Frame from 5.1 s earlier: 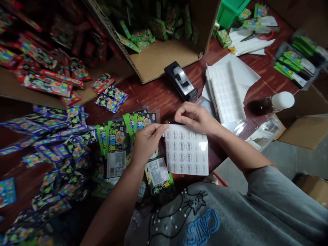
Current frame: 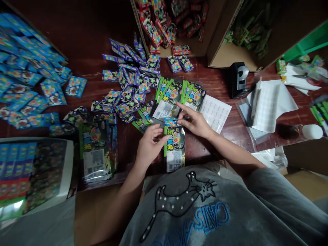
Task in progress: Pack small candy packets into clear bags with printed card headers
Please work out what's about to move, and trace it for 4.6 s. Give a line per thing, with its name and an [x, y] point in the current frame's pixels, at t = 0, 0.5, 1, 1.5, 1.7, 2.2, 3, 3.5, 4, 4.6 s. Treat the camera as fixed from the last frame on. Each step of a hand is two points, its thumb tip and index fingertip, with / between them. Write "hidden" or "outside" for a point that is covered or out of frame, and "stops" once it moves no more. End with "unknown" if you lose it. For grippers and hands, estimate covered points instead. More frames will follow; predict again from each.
clear bag with green and black printed card: [175, 148] [172, 151] [171, 153] [167, 158] [167, 157] [169, 159] [131, 176] [89, 150] [90, 155] hidden
stack of filled candy bags: [96, 152] [96, 152] [96, 152] [96, 152] [96, 152] [96, 152] [96, 152] [103, 161] [107, 163] [103, 174]
left hand: [170, 136]/[161, 126] [169, 144]/[157, 131] [158, 139]/[157, 138] [159, 142]/[158, 142] [157, 140]/[157, 141] [162, 146]/[162, 144] [118, 177]/[111, 170] [120, 175]/[104, 167] [119, 177]/[102, 170] [104, 191]/[85, 175]
right hand: [177, 121]/[174, 103] [179, 133]/[170, 112] [177, 138]/[178, 117] [169, 142]/[170, 113] [167, 138]/[170, 107] [170, 148]/[172, 143] [113, 163]/[117, 157] [91, 131]/[99, 124] [79, 142]/[89, 123] [118, 156]/[84, 161]

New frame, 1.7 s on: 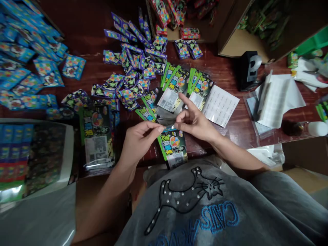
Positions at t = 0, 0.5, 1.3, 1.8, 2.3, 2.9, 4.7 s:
clear bag with green and black printed card: [173, 147] [176, 148] [137, 163] [90, 137] [91, 142] hidden hidden
stack of filled candy bags: [98, 137] [98, 137] [98, 137] [105, 148] [109, 150] [106, 162] [38, 182]
left hand: [163, 129]/[162, 130] [168, 135]/[168, 133] [122, 164]/[115, 157] [122, 164]/[106, 154] [121, 166]/[103, 157] [106, 179]/[86, 162] outside
right hand: [174, 127]/[178, 95] [178, 137]/[179, 132] [119, 148]/[122, 144] [92, 116]/[100, 110] [79, 127]/[90, 108] [121, 144]/[85, 147] [58, 162]/[17, 178]

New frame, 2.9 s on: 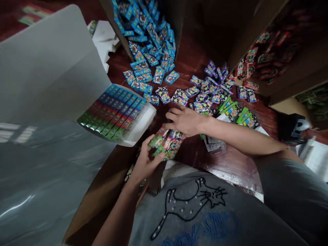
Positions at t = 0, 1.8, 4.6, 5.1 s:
stack of filled candy bags: [167, 142] [132, 134] hidden hidden
printed candy display box with hinged lid: [117, 115] [118, 118] [108, 124] [123, 124]
left hand: [163, 155]/[153, 136] [105, 149]/[89, 134] unknown
right hand: [180, 136]/[162, 126] [144, 127]/[126, 126] [125, 114]/[126, 101] [147, 97]/[135, 98]

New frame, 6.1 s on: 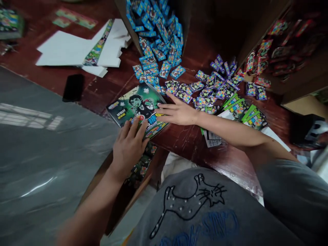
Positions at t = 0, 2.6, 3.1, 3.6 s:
printed candy display box with hinged lid: [139, 113] hidden hidden [149, 110]
right hand: [164, 118]/[155, 121] [317, 130]/[313, 134] [309, 139]/[305, 141] [233, 129]/[232, 117]

